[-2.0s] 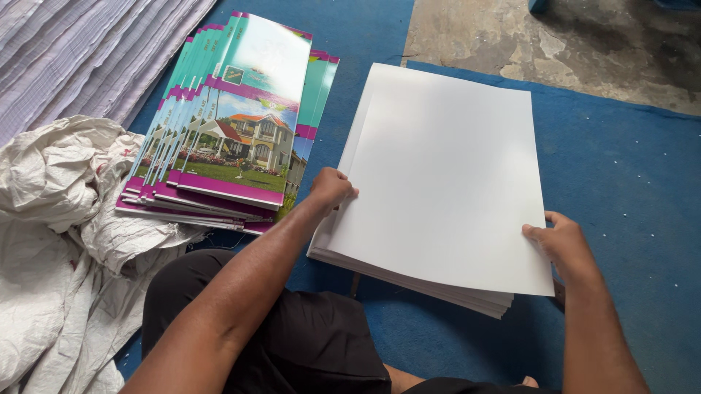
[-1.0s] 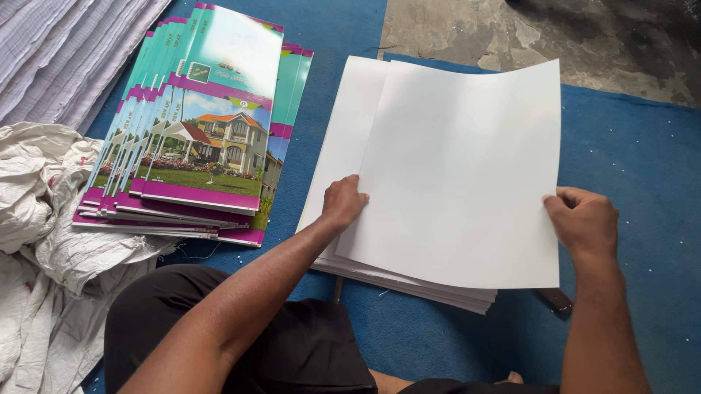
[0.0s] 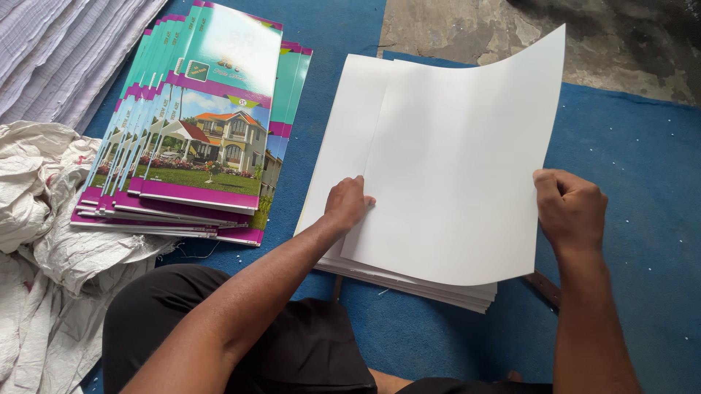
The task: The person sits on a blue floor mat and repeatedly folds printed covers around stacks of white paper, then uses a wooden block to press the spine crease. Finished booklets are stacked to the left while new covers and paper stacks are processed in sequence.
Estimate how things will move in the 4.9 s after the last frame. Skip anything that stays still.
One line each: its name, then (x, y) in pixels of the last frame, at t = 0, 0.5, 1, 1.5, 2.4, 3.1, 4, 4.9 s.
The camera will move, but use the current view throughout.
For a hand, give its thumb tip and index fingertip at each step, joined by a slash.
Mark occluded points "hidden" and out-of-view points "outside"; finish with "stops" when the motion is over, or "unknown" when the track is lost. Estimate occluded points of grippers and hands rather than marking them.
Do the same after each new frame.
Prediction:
printed teal and purple notebook cover: (458, 173) (444, 172) (442, 175) (443, 169) (424, 146) (422, 149) (422, 155) (423, 158)
left hand: (375, 199)/(361, 196) (377, 201)/(362, 184) (376, 203)/(368, 190) (393, 181)/(383, 191) (389, 160)/(389, 170) (382, 163)/(380, 168) (378, 181)/(357, 161) (368, 180)/(362, 164)
right hand: (544, 174)/(536, 194) (491, 176)/(530, 153) (473, 180)/(490, 153) (442, 177)/(453, 141) (390, 189)/(394, 166) (418, 167)/(445, 136) (408, 173)/(436, 143) (408, 176)/(436, 147)

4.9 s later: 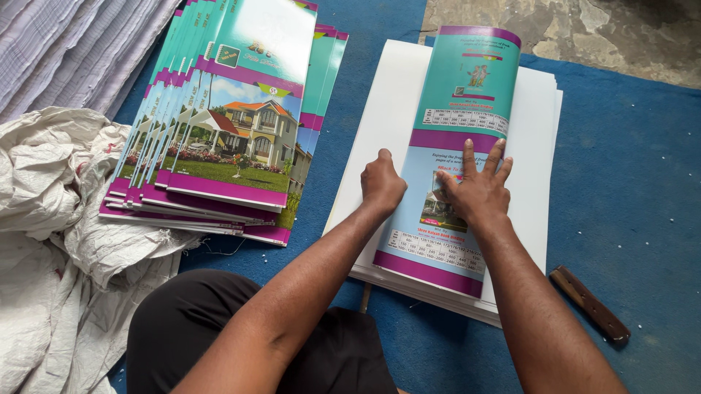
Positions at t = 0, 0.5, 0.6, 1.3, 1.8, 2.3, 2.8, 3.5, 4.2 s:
dark brown wooden block: (589, 305) (589, 305) (589, 305) (589, 305) (589, 305) (589, 305) (589, 305) (583, 291) (525, 199)
left hand: (394, 179)/(389, 162) (406, 181)/(413, 178) (407, 182)/(413, 179) (416, 205)/(449, 158) (424, 200)/(440, 159) (429, 207)/(436, 161) (436, 213)/(439, 157) stops
right hand: (437, 176)/(469, 144) (436, 177)/(467, 145) (436, 177)/(466, 146) (451, 173)/(470, 143) (445, 173)/(461, 148) (446, 177)/(460, 151) (484, 186)/(487, 169) (572, 299)/(576, 276) (528, 208)/(515, 187)

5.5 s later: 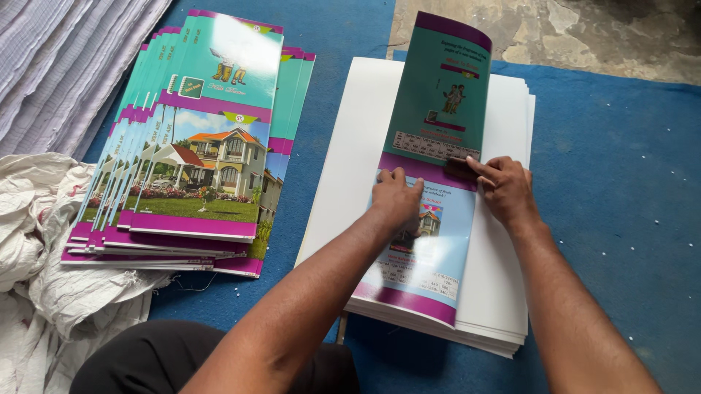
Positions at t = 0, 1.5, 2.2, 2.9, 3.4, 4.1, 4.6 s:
dark brown wooden block: (473, 173) (459, 107) (460, 72) (459, 64) (468, 100) (477, 146) (485, 185)
left hand: (417, 240)/(420, 180) (414, 236)/(415, 179) (412, 234)/(412, 178) (409, 232)/(409, 177) (411, 227)/(412, 172) (418, 229)/(417, 170) (419, 228)/(418, 168)
right hand: (477, 182)/(467, 166) (478, 136)/(470, 119) (481, 107)/(485, 88) (480, 103)/(486, 84) (474, 134)/(474, 113) (474, 165)/(471, 145) (473, 189)/(463, 171)

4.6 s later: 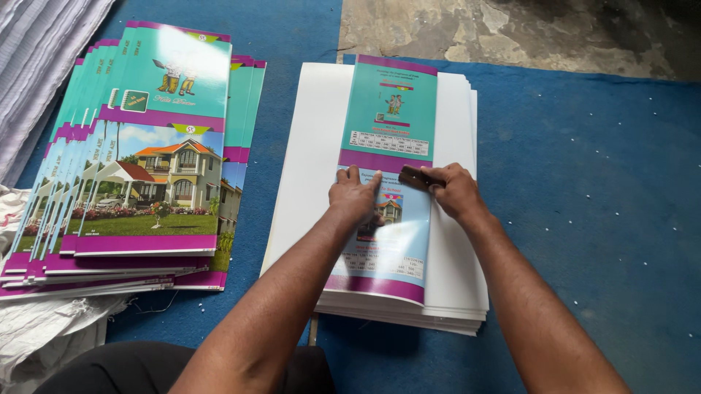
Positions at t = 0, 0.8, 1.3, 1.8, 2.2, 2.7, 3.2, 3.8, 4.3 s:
printed teal and purple notebook cover: (384, 173) (384, 177) (383, 178) (384, 177) (388, 183) (389, 188) (379, 180) (371, 174) (321, 148)
dark brown wooden block: (425, 182) (419, 241) (416, 280) (420, 306) (452, 285) (520, 286) hidden hidden hidden
left hand: (384, 229)/(380, 171) (382, 228)/(378, 174) (381, 224)/(376, 173) (371, 213)/(368, 196) (384, 235)/(375, 205) (426, 268)/(399, 215) (404, 240)/(391, 214) (369, 212)/(369, 208) (276, 176)/(268, 163)
right hand: (433, 188)/(422, 171) (426, 244)/(413, 230) (424, 279)/(409, 267) (427, 296)/(412, 291) (455, 285)/(448, 267) (519, 269)/(521, 254) (467, 257)/(486, 243) (470, 257)/(484, 244) (471, 258)/(483, 250)

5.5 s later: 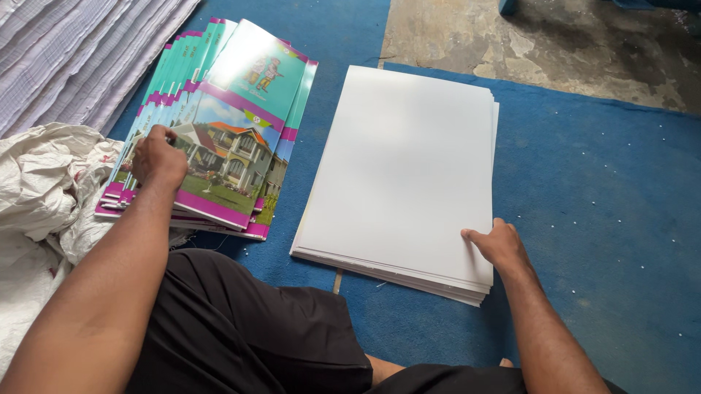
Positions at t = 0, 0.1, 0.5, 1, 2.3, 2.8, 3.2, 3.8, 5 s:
printed teal and purple notebook cover: (405, 167) (405, 167) (407, 170) (412, 167) (431, 168) (445, 172) (443, 172) (426, 169) (420, 148)
left hand: (173, 155)/(171, 138) (175, 158)/(172, 143) (192, 173)/(164, 148) (220, 146)/(214, 121) (348, 202)/(338, 182) (355, 206)/(342, 175) (360, 212)/(347, 178) (365, 216)/(351, 184) (384, 165)/(385, 178)
right hand: (464, 233)/(485, 229) (465, 234)/(484, 228) (463, 233)/(496, 223) (486, 214)/(500, 210) (501, 215)/(518, 200) (531, 200)/(536, 192) (524, 182)/(528, 175) (439, 175)/(452, 157) (402, 176)/(413, 157)

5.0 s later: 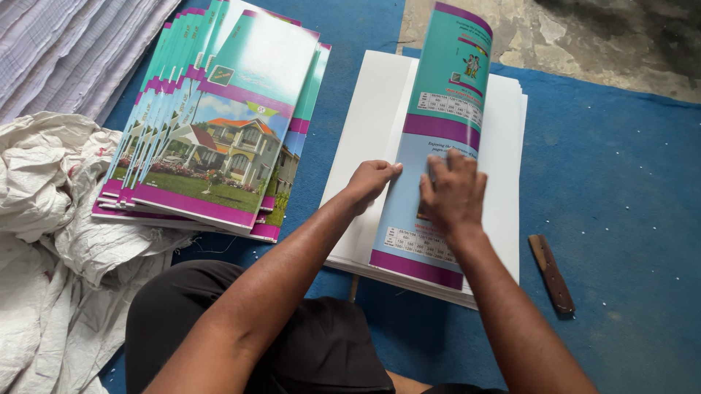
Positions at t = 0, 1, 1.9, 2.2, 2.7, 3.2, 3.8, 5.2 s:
printed teal and purple notebook cover: (439, 146) (440, 157) (436, 162) (438, 164) (433, 165) (432, 163) (433, 157) (434, 151)
left hand: (401, 165)/(401, 178) (395, 185)/(375, 165) (378, 180)/(377, 167) (384, 176)/(387, 166) (403, 191)/(403, 187) (418, 208)/(426, 160) (416, 213)/(424, 163) (426, 216)/(420, 164)
right hand: (422, 179)/(433, 157) (429, 166)/(457, 140) (425, 171)/(452, 146) (425, 173)/(451, 147) (424, 172)/(447, 149) (437, 169)/(444, 150) (434, 172)/(441, 151) (547, 272)/(565, 259)

